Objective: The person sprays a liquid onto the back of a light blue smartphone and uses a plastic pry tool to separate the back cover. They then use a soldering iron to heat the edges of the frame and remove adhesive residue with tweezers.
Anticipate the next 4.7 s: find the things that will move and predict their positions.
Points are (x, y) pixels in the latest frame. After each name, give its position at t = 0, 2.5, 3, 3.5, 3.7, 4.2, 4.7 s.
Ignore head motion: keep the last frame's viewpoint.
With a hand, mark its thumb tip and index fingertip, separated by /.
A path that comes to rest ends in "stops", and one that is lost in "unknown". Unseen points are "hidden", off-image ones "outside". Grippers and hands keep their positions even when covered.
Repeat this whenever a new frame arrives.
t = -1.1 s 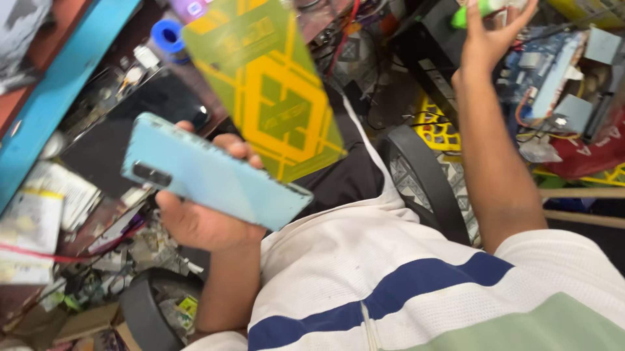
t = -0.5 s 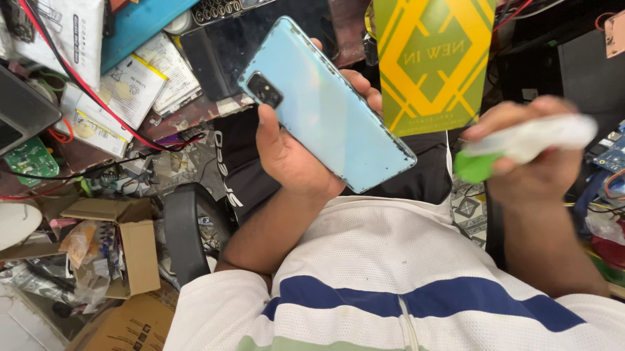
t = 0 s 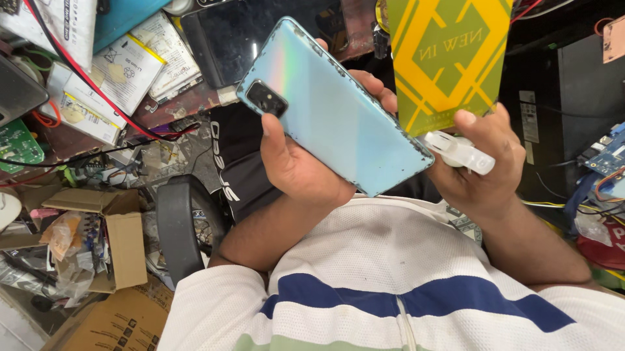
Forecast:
light blue smartphone: (334, 107) (346, 115) (322, 117) (325, 121) (328, 118) (346, 110) (370, 116)
yellow-green plastic pry sheet: (449, 49) (448, 67) (410, 68) (410, 65) (418, 69) (459, 67) (511, 91)
small spray bottle with green base: (461, 153) hidden hidden outside outside (602, 73) (602, 73)
left hand: (261, 122)/(325, 61) (253, 118)/(336, 61) (236, 121)/(311, 73) (241, 128)/(312, 79) (244, 125)/(320, 79) (258, 113)/(340, 57) (333, 102)/(402, 101)

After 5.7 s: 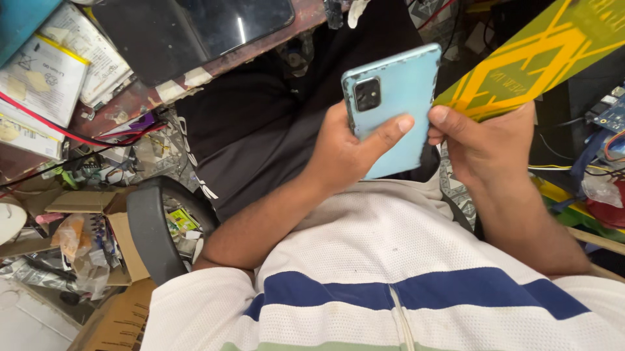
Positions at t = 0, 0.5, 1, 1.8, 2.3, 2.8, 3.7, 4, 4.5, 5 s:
light blue smartphone: (393, 112) (366, 127) (360, 129) (377, 130) (409, 113) (420, 122) (403, 142) (401, 140) (359, 135) (355, 141)
yellow-green plastic pry sheet: (537, 57) (465, 91) (470, 82) (438, 49) (450, 44) (491, 49) (499, 60) (485, 67) (484, 84) (446, 83)
left hand: (407, 120)/(404, 99) (381, 69)/(368, 84) (369, 63)/(362, 86) (386, 82)/(381, 97) (429, 116)/(406, 74) (441, 135)/(422, 82) (439, 161)/(442, 97) (434, 170)/(458, 103) (388, 161)/(411, 117) (387, 164)/(413, 128)
right hand: (435, 110)/(451, 93) (389, 136)/(404, 122) (384, 106)/(398, 100) (397, 100)/(407, 91) (435, 103)/(441, 87) (449, 108)/(453, 98) (449, 104)/(453, 97) (452, 102)/(455, 98) (420, 119)/(426, 116) (415, 122)/(417, 119)

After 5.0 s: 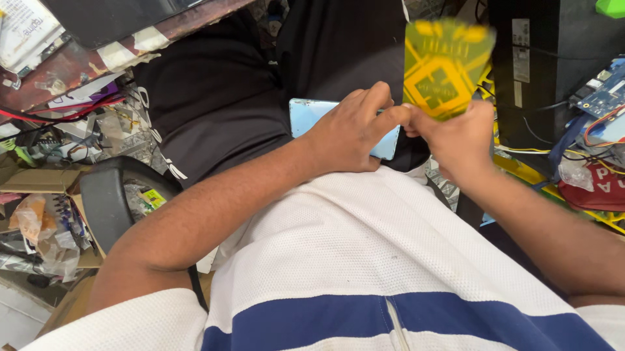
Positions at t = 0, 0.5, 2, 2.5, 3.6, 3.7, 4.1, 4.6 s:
light blue smartphone: (342, 129) (339, 127) (341, 169) (356, 162) (355, 162) (354, 162) (353, 163) (334, 163)
yellow-green plastic pry sheet: (444, 66) (425, 35) (458, 87) (424, 154) (419, 160) (419, 159) (433, 184) (380, 182)
left hand: (375, 154)/(407, 116) (374, 152)/(405, 115) (341, 162)/(321, 165) (324, 148)/(316, 161) (329, 142)/(323, 153) (329, 142)/(324, 152) (333, 143)/(324, 152) (334, 154)/(309, 149)
right hand: (407, 110)/(410, 107) (401, 96)/(406, 93) (394, 130)/(380, 125) (382, 163)/(387, 153) (390, 176)/(394, 165) (386, 175)/(395, 163) (385, 180)/(381, 168) (366, 182)/(362, 169)

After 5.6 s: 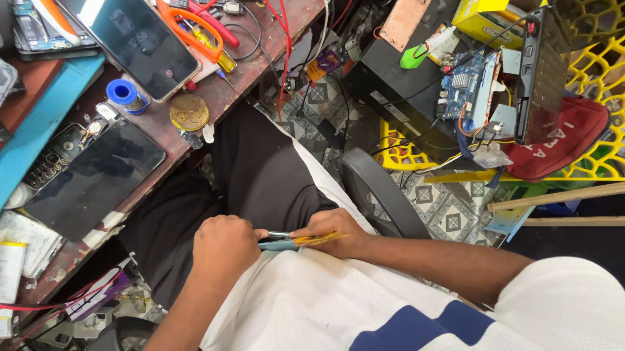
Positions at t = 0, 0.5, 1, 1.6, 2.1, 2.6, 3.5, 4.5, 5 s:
light blue smartphone: (271, 238) (265, 223) (262, 218) (262, 213) (259, 212) (273, 196) (273, 199) (274, 200) (277, 203)
yellow-green plastic pry sheet: (320, 238) (323, 151) (325, 156) (341, 172) (343, 166) (383, 159) (358, 163) (374, 188) (356, 146)
left hand: (266, 230)/(242, 238) (297, 222)/(278, 208) (307, 224)/(285, 209) (302, 225)/(287, 208) (301, 222)/(286, 203) (307, 194)/(287, 194) (303, 204)/(285, 203) (310, 207)/(292, 203) (315, 213)/(302, 209)
right hand: (302, 247)/(294, 234) (306, 197)/(308, 188) (311, 201)/(312, 192) (312, 209)/(314, 198) (315, 206)/(319, 198) (336, 182)/(331, 168) (314, 181)/(305, 168) (320, 199)/(325, 192) (322, 177)/(331, 168)

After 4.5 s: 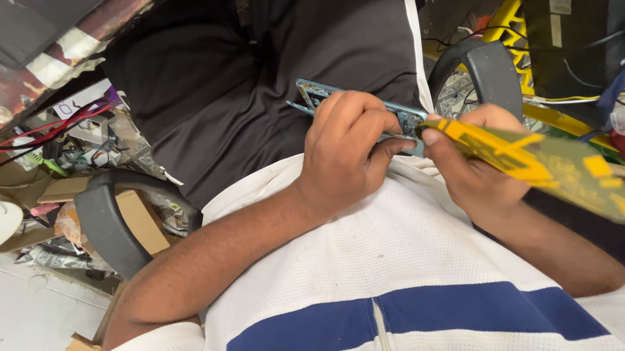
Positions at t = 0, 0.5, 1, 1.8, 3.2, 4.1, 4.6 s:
light blue smartphone: (361, 112) (360, 114) (401, 100) (395, 82) (286, 28) (315, 45) (320, 63)
light blue phone back cover: (356, 132) (344, 127) (407, 124) (393, 122) (269, 16) (429, 27) (386, 54)
yellow-green plastic pry sheet: (532, 161) (537, 72) (553, 116) (530, 72) hidden hidden hidden
left hand: (410, 142)/(391, 131) (407, 147)/(396, 139) (400, 119)/(382, 113) (401, 128)/(392, 117) (285, 20)/(269, 32) (287, 23)/(292, 5) (278, 6)/outside
right hand: (427, 133)/(442, 128) (442, 99)/(465, 88) (459, 114)/(448, 82) (451, 84)/(440, 53) unknown

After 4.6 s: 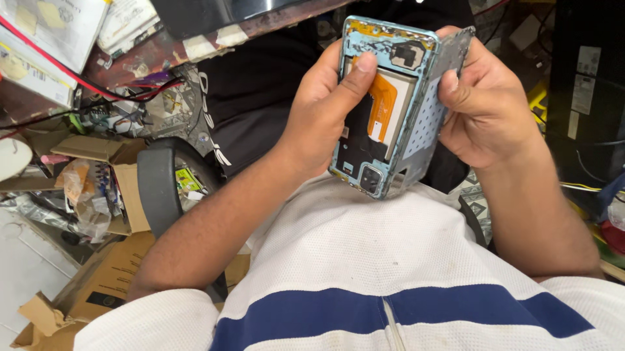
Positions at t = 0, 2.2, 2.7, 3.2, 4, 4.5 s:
light blue smartphone: (381, 105) (259, 119) (267, 117) (237, 103) (240, 107) (241, 101)
light blue phone back cover: (432, 112) hidden hidden outside hidden hidden
grey pen-shaped electric tool: hidden hidden hidden outside (454, 23) outside
left hand: (366, 58)/(386, 57) (200, 87)/(208, 61) (237, 82)/(255, 59) (137, 83)/(237, 31) (137, 90)/(265, 46) (141, 93)/(267, 39)

